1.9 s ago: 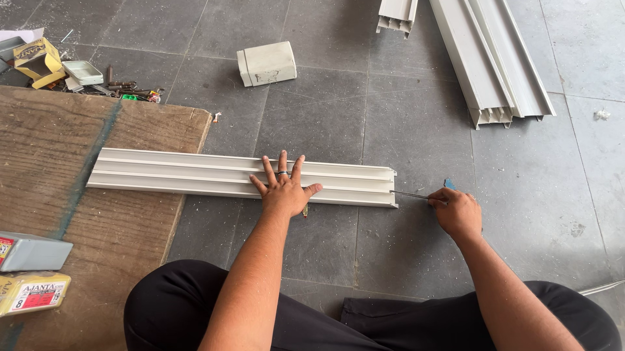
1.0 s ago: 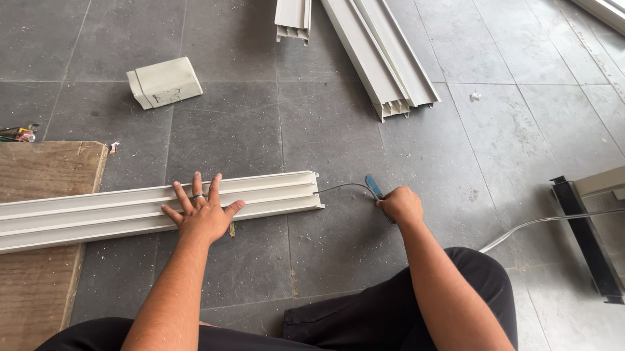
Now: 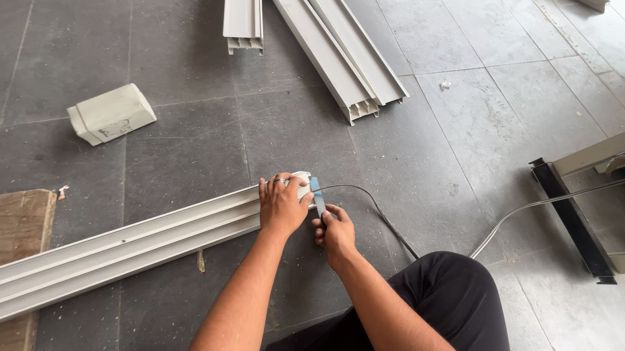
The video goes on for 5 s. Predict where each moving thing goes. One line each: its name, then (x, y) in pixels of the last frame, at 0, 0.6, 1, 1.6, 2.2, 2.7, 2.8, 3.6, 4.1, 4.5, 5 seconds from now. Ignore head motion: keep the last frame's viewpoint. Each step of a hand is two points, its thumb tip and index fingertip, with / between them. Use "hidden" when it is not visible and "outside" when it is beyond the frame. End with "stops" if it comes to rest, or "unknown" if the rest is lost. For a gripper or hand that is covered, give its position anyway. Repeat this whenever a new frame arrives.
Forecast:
blue and black hacksaw blade: (320, 203) (314, 183) (312, 184) (325, 207) (336, 209) stops
long thin grey sealing strip: (415, 253) (425, 211) (422, 214) (428, 241) (476, 241) (458, 220) (456, 219) (370, 187) (271, 215) (355, 218) (403, 220)
left hand: (311, 196)/(303, 183) (322, 192)/(316, 192) (320, 193)/(315, 192) (316, 191)/(310, 190) (301, 186)/(298, 183) (287, 180)/(295, 183) (287, 181)/(294, 183) (135, 233)/(142, 231) outside (137, 239)/(111, 216) (233, 228)/(208, 209)
right hand: (326, 213)/(324, 207) (321, 197)/(317, 193) (318, 197)/(314, 198) (325, 215)/(334, 201) (316, 185)/(312, 179) (314, 185)/(312, 181) (311, 183)/(310, 180) (301, 194)/(302, 188) (313, 194)/(316, 186) (300, 196)/(302, 192) (344, 189)/(339, 187)

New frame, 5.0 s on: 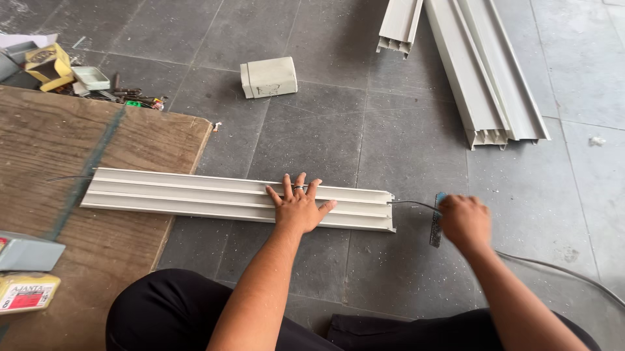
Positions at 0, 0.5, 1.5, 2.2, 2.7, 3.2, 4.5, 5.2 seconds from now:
white ribbed window frame profile: (240, 200) (240, 200) (240, 200) (240, 200) (240, 200) (240, 200) (240, 200) (249, 182)
blue and black hacksaw blade: (436, 220) (436, 220) (436, 220) (439, 214) (419, 228) (422, 219) (417, 215) (458, 225)
long thin grey sealing strip: (513, 257) (521, 254) (519, 218) (583, 235) (583, 235) (583, 235) (609, 228) (570, 231)
left hand: (334, 202)/(316, 179) (331, 203)/(315, 182) (328, 202)/(313, 180) (329, 201)/(313, 180) (353, 204)/(336, 182) (421, 203)/(416, 199) (422, 200)/(418, 197) (310, 204)/(308, 146)
right hand: (444, 207)/(440, 204) (391, 209)/(392, 207) (425, 213)/(428, 214) (431, 217)/(442, 219) (423, 234)/(417, 225) (424, 230)/(418, 226) (417, 229)/(417, 229) (417, 228)/(443, 214)

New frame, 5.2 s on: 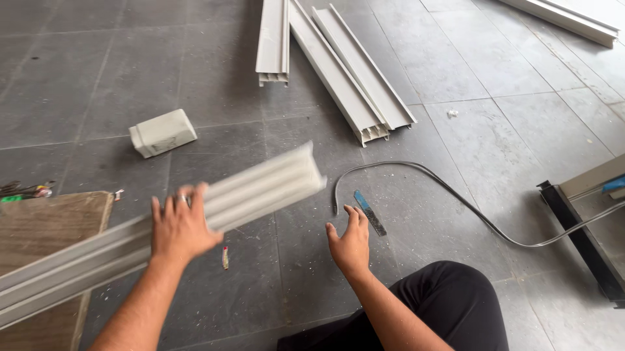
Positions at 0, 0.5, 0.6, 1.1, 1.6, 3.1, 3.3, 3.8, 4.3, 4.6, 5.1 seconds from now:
white ribbed window frame profile: (156, 234) (73, 172) (104, 217) (126, 247) (139, 244) stops
long thin grey sealing strip: (454, 191) (454, 191) (454, 191) (454, 191) (437, 183) (444, 199) (443, 199) (444, 201) (391, 217) (357, 213) (340, 232)
left hand: (220, 236)/(201, 181) outside (5, 204)/(44, 229) (94, 267)/(68, 290) (182, 241)/(162, 231) (291, 210)/(293, 207) (292, 212)/(292, 209) (285, 213)/(284, 208) (131, 254)/(133, 251) (10, 293)/(15, 290) outside
right hand: (328, 225)/(346, 205) (292, 245)/(325, 198) (296, 238)/(331, 194) (305, 233)/(309, 223) (336, 204)/(336, 202) (312, 211)/(309, 206) (310, 210)/(307, 206) (304, 214)/(303, 210) (302, 212)/(302, 210) (305, 212)/(306, 208) (304, 214)/(307, 212)

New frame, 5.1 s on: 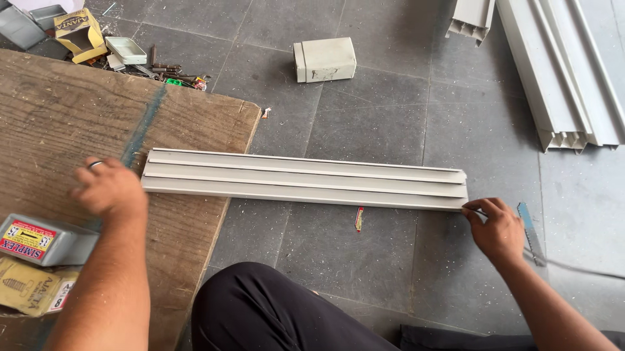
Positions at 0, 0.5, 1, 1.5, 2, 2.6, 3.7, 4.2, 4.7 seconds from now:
blue and black hacksaw blade: (531, 234) (531, 234) (531, 234) (531, 234) (531, 234) (533, 233) (466, 204) (484, 242) (481, 245)
long thin grey sealing strip: (552, 262) (596, 275) (586, 270) (594, 260) (591, 253) outside (564, 325) (606, 312) (623, 327)
left hand: (132, 179)/(107, 162) (399, 212)/(377, 171) (390, 215)/(370, 174) (390, 215)/(371, 175) (389, 214)/(368, 175) (392, 209)/(373, 171) (478, 213)/(475, 208) (470, 199)/(463, 196) (470, 197)/(468, 191)
right hand: (465, 211)/(468, 209) (453, 220)/(453, 219) (469, 227)/(467, 226) (480, 231)/(479, 230) (477, 231)/(475, 227) (527, 247)/(551, 255) (468, 216)/(452, 222) (484, 248)/(481, 262) (482, 205)/(480, 197)

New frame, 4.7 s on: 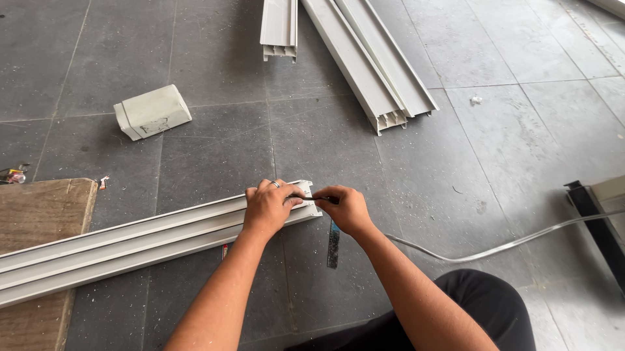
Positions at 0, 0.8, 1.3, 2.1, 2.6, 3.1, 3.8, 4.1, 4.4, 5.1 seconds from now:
white ribbed window frame profile: (146, 242) (146, 242) (193, 228) (174, 238) (241, 212) (241, 215) (162, 230) (150, 234) stops
long thin grey sealing strip: (454, 260) (425, 208) (398, 153) (359, 192) (388, 197) (396, 193) (426, 251) (416, 264) (332, 211) (339, 207)
left hand: (303, 201)/(301, 197) (251, 211)/(253, 210) outside (139, 246)/(129, 253) (63, 256)/(55, 266) (25, 257)/outside (270, 244)/(249, 205) (263, 240)/(237, 209) (260, 240)/(235, 207) (258, 237)/(233, 205)
right hand: (318, 204)/(316, 197) (304, 208)/(308, 201) (336, 189)/(338, 184) (193, 239)/(192, 235) (249, 218)/(252, 214) (249, 218)/(251, 216) (333, 222)/(333, 214) (321, 216)/(323, 217) (337, 212)/(337, 213) (350, 211)/(350, 208)

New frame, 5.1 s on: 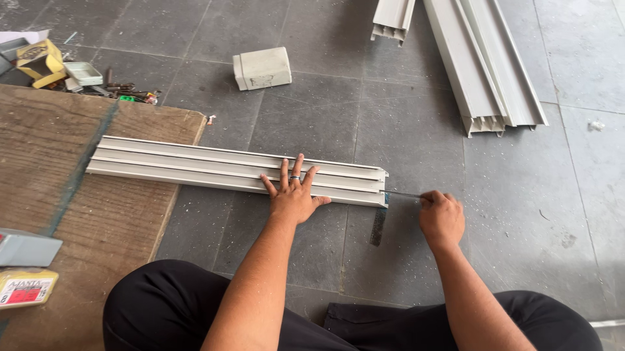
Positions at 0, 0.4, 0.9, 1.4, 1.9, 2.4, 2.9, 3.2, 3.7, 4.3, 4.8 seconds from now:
blue and black hacksaw blade: (379, 220) (387, 212) (416, 207) (397, 174) (389, 194) (401, 203) (412, 211) stops
long thin grey sealing strip: (410, 195) (478, 276) (478, 276) (481, 274) (503, 276) (514, 281) (565, 291) (568, 290) (514, 277) (492, 188) (439, 177)
left hand: (331, 198)/(315, 165) (332, 194)/(313, 161) (340, 193)/(321, 161) (398, 177)/(393, 174) (395, 165)/(391, 163) (385, 169)/(382, 165) (380, 158)/(379, 157) (373, 158)/(375, 158) (369, 161)/(368, 159) (250, 162)/(253, 160) (90, 178)/(90, 175)
right hand: (424, 199)/(424, 197) (373, 231)/(391, 234) (411, 215)/(401, 216) (395, 190)/(394, 184) (386, 200)/(383, 195) (396, 177)/(403, 164) (394, 162)/(393, 159) (393, 162)/(391, 161) (380, 168)/(383, 161) (374, 166)/(377, 163) (378, 169)/(381, 166)

